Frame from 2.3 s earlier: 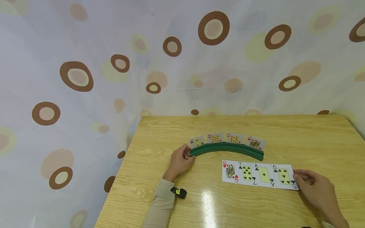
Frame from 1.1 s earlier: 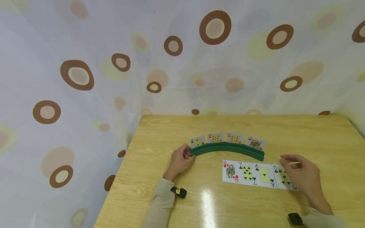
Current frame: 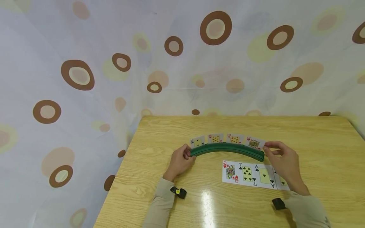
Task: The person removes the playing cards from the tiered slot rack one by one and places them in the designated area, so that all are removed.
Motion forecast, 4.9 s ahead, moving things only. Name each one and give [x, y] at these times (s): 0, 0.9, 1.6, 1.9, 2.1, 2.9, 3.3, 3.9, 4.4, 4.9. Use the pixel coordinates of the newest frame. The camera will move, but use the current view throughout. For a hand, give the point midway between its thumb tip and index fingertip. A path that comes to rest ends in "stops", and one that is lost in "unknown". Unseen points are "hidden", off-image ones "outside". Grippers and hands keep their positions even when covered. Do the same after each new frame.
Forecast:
jack of hearts card: [254, 144] [253, 144] [237, 175] [234, 184] [233, 190] [231, 197] stops
right hand: [266, 145] [265, 145] [247, 172] [244, 182] [244, 185] [239, 193] [238, 195] [239, 189] [243, 167] [245, 151]

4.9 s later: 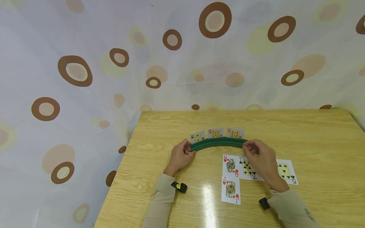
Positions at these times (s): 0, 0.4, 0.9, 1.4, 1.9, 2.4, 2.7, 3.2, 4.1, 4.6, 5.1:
ten of diamonds card: [235, 134] [235, 134] [235, 134] [235, 134] [237, 134] [240, 136] [242, 139] [246, 146] [249, 161] [249, 168] [250, 180]
right hand: [245, 146] [246, 139] [245, 136] [246, 136] [246, 135] [250, 139] [252, 142] [255, 149] [259, 162] [259, 171] [260, 179]

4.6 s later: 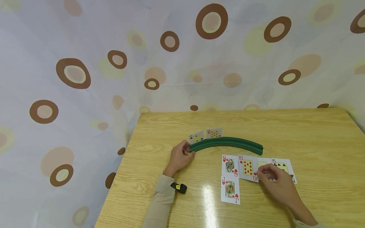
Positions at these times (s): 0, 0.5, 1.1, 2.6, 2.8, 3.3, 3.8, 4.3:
ten of diamonds card: [248, 168] [249, 179] [249, 190] [250, 193] stops
right hand: [258, 170] [259, 179] [258, 187] [257, 189] [257, 190] [257, 188] [252, 176] [242, 151]

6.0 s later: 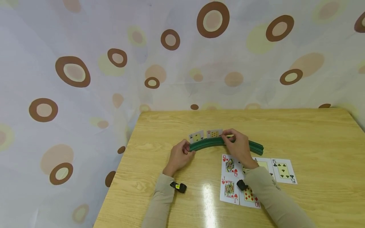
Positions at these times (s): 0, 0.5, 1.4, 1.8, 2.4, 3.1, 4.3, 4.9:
eight of diamonds card: [214, 134] [216, 134] [223, 134] [229, 137] [237, 144] [253, 153] [261, 173] [264, 182]
right hand: [224, 134] [227, 134] [234, 135] [239, 139] [247, 145] [263, 154] [271, 172] [274, 180]

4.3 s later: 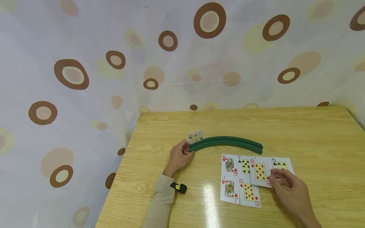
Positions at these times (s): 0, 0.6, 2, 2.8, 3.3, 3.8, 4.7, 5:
eight of diamonds card: [261, 172] [264, 180] [270, 193] [268, 192] [268, 192] [268, 192] [268, 192] hidden
right hand: [270, 171] [274, 178] [280, 189] [277, 182] [263, 172] [250, 157] [229, 141] [224, 137]

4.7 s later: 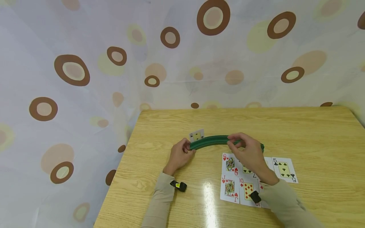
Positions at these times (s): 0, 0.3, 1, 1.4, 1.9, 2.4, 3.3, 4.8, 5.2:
two of spades card: [197, 136] [197, 136] [197, 136] [197, 136] [197, 136] [199, 136] [211, 135] [249, 157] [262, 166]
right hand: [230, 140] [225, 137] [214, 134] [209, 133] [207, 134] [208, 134] [221, 136] [259, 157] [273, 166]

